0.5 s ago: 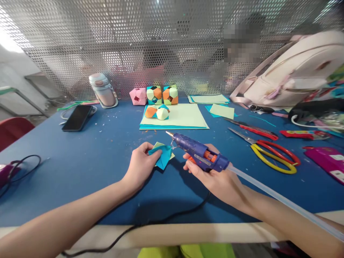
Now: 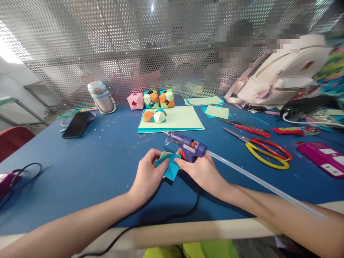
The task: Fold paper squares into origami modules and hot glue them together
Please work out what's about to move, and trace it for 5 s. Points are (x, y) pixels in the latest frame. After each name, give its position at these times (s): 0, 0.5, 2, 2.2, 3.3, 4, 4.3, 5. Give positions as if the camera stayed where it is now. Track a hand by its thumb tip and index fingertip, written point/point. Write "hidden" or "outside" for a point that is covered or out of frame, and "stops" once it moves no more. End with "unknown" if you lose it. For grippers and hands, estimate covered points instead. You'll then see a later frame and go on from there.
purple hot glue gun: (188, 146) (187, 148) (193, 144) (192, 142) (185, 147) (190, 144) (191, 144) (178, 167)
blue and pale green origami module: (170, 166) (173, 170) (161, 156) (163, 159) (170, 168) (168, 163) (168, 163) (158, 160)
left hand: (168, 159)/(166, 160) (174, 163)/(173, 168) (162, 152)/(159, 148) (165, 155)/(160, 154) (171, 163)/(167, 164) (169, 159)/(164, 160) (168, 159)/(166, 160) (163, 156)/(159, 155)
right hand: (176, 157)/(179, 154) (178, 157)/(181, 154) (182, 153)/(181, 152) (183, 153)/(181, 151) (178, 159)/(177, 158) (180, 153)/(178, 155) (181, 154)/(179, 155) (178, 177)/(177, 169)

